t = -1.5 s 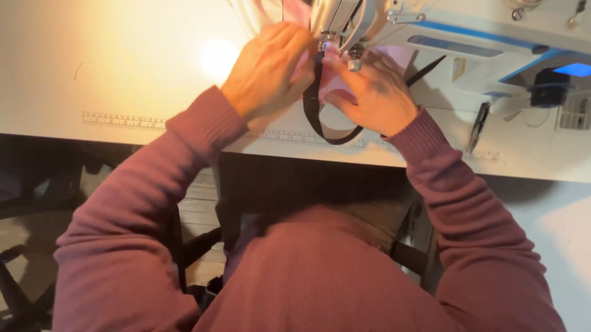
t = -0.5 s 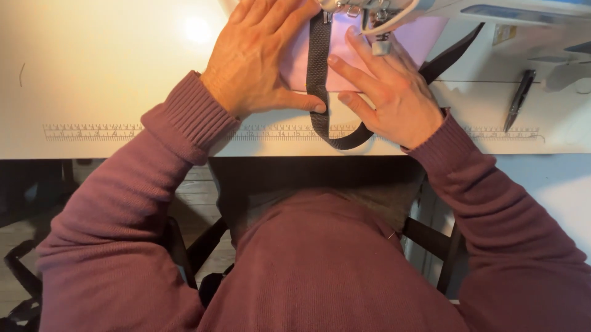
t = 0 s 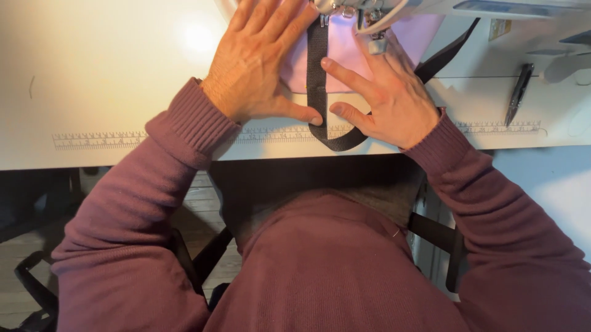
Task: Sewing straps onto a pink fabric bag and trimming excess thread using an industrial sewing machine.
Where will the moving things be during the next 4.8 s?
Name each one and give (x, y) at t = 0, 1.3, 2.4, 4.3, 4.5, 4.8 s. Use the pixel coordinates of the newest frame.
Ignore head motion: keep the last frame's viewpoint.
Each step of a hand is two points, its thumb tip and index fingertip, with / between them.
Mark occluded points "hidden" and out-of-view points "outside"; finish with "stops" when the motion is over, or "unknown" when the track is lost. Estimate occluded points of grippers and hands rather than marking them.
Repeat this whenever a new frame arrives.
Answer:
pink and white fabric bag: (342, 48) (350, 43) (349, 45) hidden hidden (341, 17)
black webbing strap: (337, 145) (345, 147) (349, 143) hidden hidden (350, 102)
sewing machine reverse lever: (560, 70) (564, 69) (538, 75) (554, 72) stops
left hand: (320, 118)/(307, 5) (320, 74)/(316, 12) (321, 67)/(313, 6) unknown
right hand: (332, 109)/(325, 62) (521, 116)/(565, 88) (511, 105)/(541, 75) (523, 99)/(560, 71) stops

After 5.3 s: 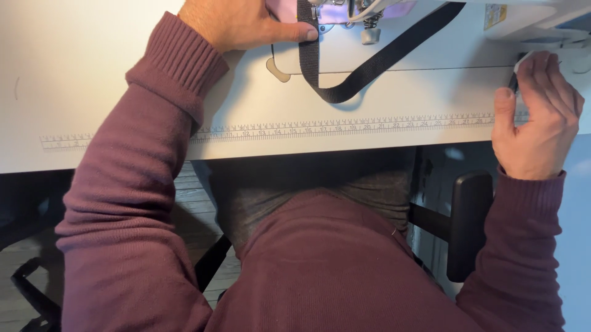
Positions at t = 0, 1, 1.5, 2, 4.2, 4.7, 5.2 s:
pink and white fabric bag: (305, 9) hidden hidden outside (283, 3) outside (260, 26)
black webbing strap: (339, 94) hidden hidden (341, 88) (347, 80) (353, 75) (352, 52)
sewing machine reverse lever: (523, 66) (540, 51) (546, 58) (545, 59) stops
right hand: (506, 94)/(523, 69) (504, 89)/(536, 61) (521, 93)/(547, 65) (517, 94)/(549, 62) (344, 104)/(355, 72) (335, 87)/(355, 33) (347, 59)/(372, 23)

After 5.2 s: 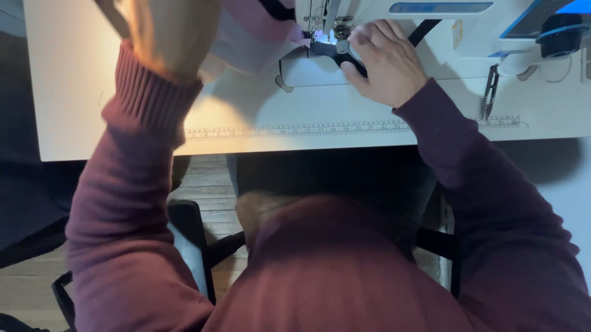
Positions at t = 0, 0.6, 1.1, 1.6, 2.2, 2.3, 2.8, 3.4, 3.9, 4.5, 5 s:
pink and white fabric bag: (271, 36) (251, 66) (242, 64) (198, 58) (192, 57) (193, 57) (195, 62) (199, 63) (199, 59) stops
black webbing strap: (346, 60) (397, 54) (390, 58) (389, 57) (383, 54) (384, 52) (389, 45) (394, 42) (394, 41) (389, 42) (388, 40)
sewing machine reverse lever: (515, 65) (515, 65) (515, 65) (515, 65) (515, 65) (515, 65) (515, 65) (515, 65) (515, 65) (508, 50) (513, 55)
right hand: (342, 66)/(360, 37) (324, 73)/(320, 53) (304, 85)/(304, 57) (316, 81)/(306, 66) (301, 98)/(304, 66) (302, 97)/(306, 64) (323, 73)/(326, 44) (340, 70)/(333, 45) (346, 70)/(335, 43) (469, 89)/(485, 61) (478, 88)/(502, 57)

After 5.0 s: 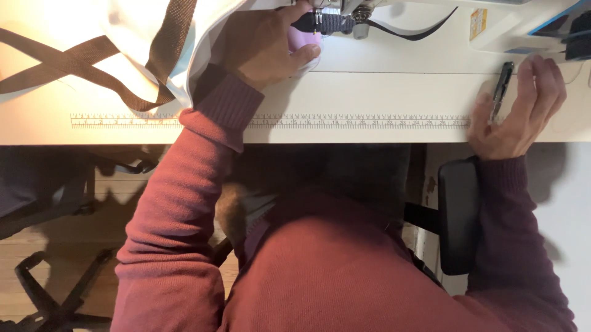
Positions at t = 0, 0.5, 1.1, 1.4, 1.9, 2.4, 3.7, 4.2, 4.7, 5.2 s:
pink and white fabric bag: (189, 37) (182, 32) (178, 33) (178, 33) (178, 31) (179, 35) (181, 31) (179, 15) (174, 29) (179, 29)
black webbing strap: (408, 36) (408, 33) (409, 36) (411, 35) (408, 31) (408, 37) (409, 37) (410, 34) (398, 44) (338, 29)
sewing machine reverse lever: (530, 61) (530, 62) (511, 72) (534, 63) (507, 73) (533, 62) stops
sewing pin: (314, 36) (314, 36) (314, 36) (314, 36) (314, 36) (314, 36) (314, 36) (314, 36) (314, 36) (306, 47)
left hand: (314, 49)/(306, 10) (319, 38)/(308, 5) (315, 41)/(306, 6) (315, 44)/(305, 9) (317, 37)/(306, 11) (315, 50)/(308, 9) (317, 50)/(312, 7) (317, 46)/(311, 2) (311, 55)/(302, 10) (307, 60)/(302, 14)
right hand: (491, 94)/(523, 64) (491, 96)/(524, 64) (498, 104)/(500, 78) (493, 99)/(524, 64) (499, 106)/(501, 80) (496, 101)/(516, 70) (499, 102)/(540, 69) unknown

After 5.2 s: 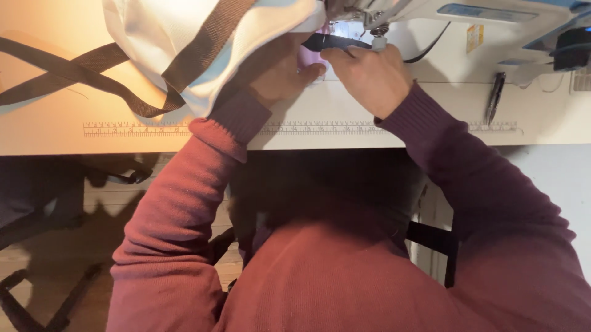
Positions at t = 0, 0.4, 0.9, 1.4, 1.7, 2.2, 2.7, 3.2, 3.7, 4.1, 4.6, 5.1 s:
pink and white fabric bag: (203, 41) (214, 46) (209, 44) (206, 37) (200, 30) (197, 30) (192, 31) (192, 27) (265, 24) (314, 56) (212, 28) (205, 33)
black webbing strap: (356, 43) (354, 46) (352, 49) (377, 56) (386, 58) (359, 42) (388, 36) (395, 41) (373, 45) (383, 45) (380, 45) (381, 51)
sewing pin: (323, 58) (319, 67) (330, 76) (347, 80) (378, 64) (388, 59) (397, 54) hidden hidden hidden hidden hidden
left hand: (325, 71)/(322, 28) (323, 67)/(309, 54) (331, 87)/(324, 30) (333, 89)/(326, 27) (331, 89)/(323, 22) (331, 89)/(321, 23) (331, 90)/(323, 23) (332, 89)/(326, 23) (332, 91)/(333, 33) (323, 91)/(341, 40) (330, 87)/(313, 44) (318, 93)/(308, 29)
right hand: (343, 65)/(330, 54) (328, 61)/(323, 57) (337, 77)/(342, 71) (347, 82)/(349, 76) (377, 76)/(376, 71) (359, 54)/(382, 59) (394, 67)/(393, 63) (392, 81)/(386, 77) (557, 102)/(561, 96) outside outside/(590, 88) (498, 111)/(501, 108)

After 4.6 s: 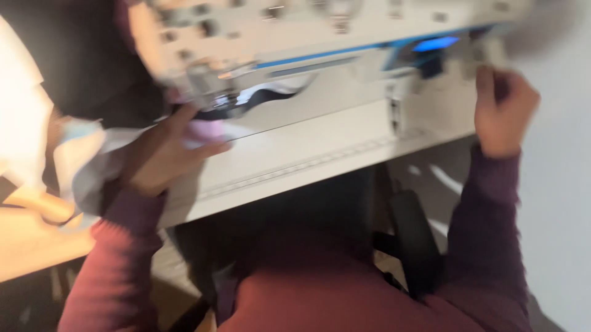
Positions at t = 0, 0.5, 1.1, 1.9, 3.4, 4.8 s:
pink and white fabric bag: (74, 138) (79, 139) (58, 150) (54, 165) (84, 154) (75, 150)
black webbing strap: (259, 97) (256, 105) (237, 135) (234, 180) (283, 144) (239, 187)
black thread snips: (394, 111) (393, 112) (305, 129) (219, 136) (213, 148) (220, 144)
left hand: (220, 149)/(197, 113) (211, 157)/(186, 102) (180, 172)/(171, 122) (168, 162)/(166, 145) (170, 151)/(171, 143) (179, 151)/(179, 141)
right hand: (477, 75)/(474, 77) (395, 122)/(399, 118) (287, 133)/(292, 122) (211, 133)/(224, 148) (204, 134)/(204, 152) (212, 132)/(215, 153)

